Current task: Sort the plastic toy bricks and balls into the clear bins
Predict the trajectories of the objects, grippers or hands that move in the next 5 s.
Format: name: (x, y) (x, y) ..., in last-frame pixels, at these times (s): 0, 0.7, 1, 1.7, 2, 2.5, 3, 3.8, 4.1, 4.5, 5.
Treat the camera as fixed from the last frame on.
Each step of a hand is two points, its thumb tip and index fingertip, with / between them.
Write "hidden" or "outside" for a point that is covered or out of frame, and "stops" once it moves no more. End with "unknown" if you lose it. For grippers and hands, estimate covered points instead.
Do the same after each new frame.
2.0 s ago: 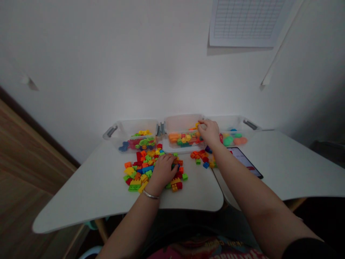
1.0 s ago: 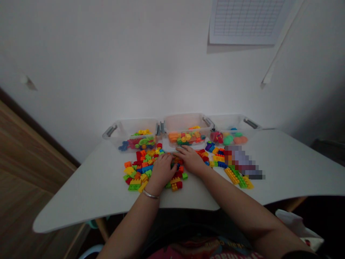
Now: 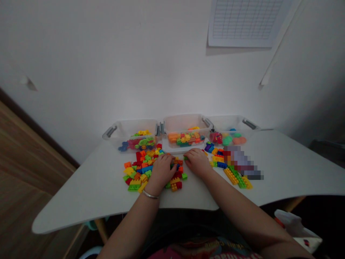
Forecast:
small lime green brick: (185, 158) (190, 147) (204, 120) hidden hidden hidden hidden hidden hidden hidden hidden
small yellow brick: hidden hidden hidden hidden hidden hidden hidden hidden (186, 157) (186, 154) (203, 120)
right hand: (187, 160)/(184, 157) (190, 149)/(188, 144) (204, 123)/(204, 119) (196, 125)/(198, 121) (192, 139)/(189, 136) (183, 163)/(175, 156) (187, 161)/(180, 156) (186, 159)/(181, 155) (188, 159)/(185, 156) (188, 157)/(185, 152) (202, 123)/(205, 118)

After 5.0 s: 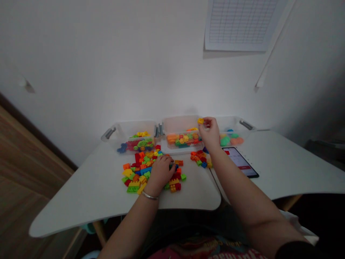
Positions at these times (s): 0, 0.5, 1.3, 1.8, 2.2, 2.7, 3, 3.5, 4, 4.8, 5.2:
small orange brick: (181, 163) (181, 163) (184, 162) (189, 155) (200, 130) (190, 128) hidden hidden hidden hidden hidden
bunch of mostly red and orange bricks: (199, 158) (199, 158) (199, 158) (199, 158) (199, 158) (199, 158) (199, 158) (197, 154) (190, 157) stops
right hand: (200, 124)/(202, 120) (194, 126)/(193, 122) (184, 163)/(183, 161) (190, 158)/(188, 155) (199, 132)/(201, 129) (191, 125)/(192, 125) (196, 123)/(194, 122) (197, 159)/(200, 150) (191, 163)/(189, 153) (205, 153)/(209, 145) (204, 151)/(208, 143)

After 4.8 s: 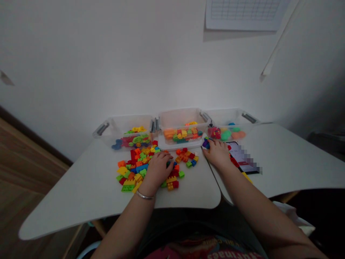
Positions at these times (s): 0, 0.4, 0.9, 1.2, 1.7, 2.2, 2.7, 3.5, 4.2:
bunch of mostly red and orange bricks: (187, 156) (187, 156) (187, 156) (187, 156) (182, 156) (178, 156) hidden hidden (181, 159)
bunch of blue, purple and green bricks: (206, 144) (205, 144) (204, 145) (204, 145) (191, 153) (182, 159) (177, 156) stops
small lime green brick: hidden hidden hidden hidden hidden hidden hidden (172, 163) (133, 126)
left hand: (173, 161)/(173, 159) (172, 161)/(172, 159) (172, 162)/(173, 159) (173, 162)/(172, 159) (173, 162)/(173, 159) (172, 161)/(175, 151) (166, 158)/(170, 155) (176, 162)/(177, 162) (132, 128)/(132, 126)
right hand: (204, 149)/(208, 140) (203, 147)/(207, 138) (202, 148)/(206, 143) (200, 147)/(204, 142) (190, 159)/(187, 151) (184, 167)/(179, 157) (175, 174)/(173, 170) (177, 165)/(176, 163) (186, 159)/(182, 156)

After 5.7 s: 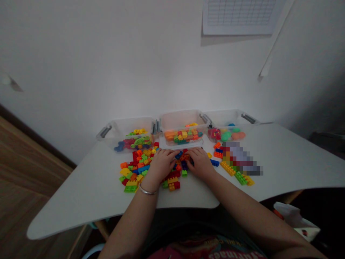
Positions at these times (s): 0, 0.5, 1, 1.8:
left hand: (175, 160)/(180, 152) (176, 162)/(179, 156) (176, 159)/(177, 160) (182, 168)/(181, 153)

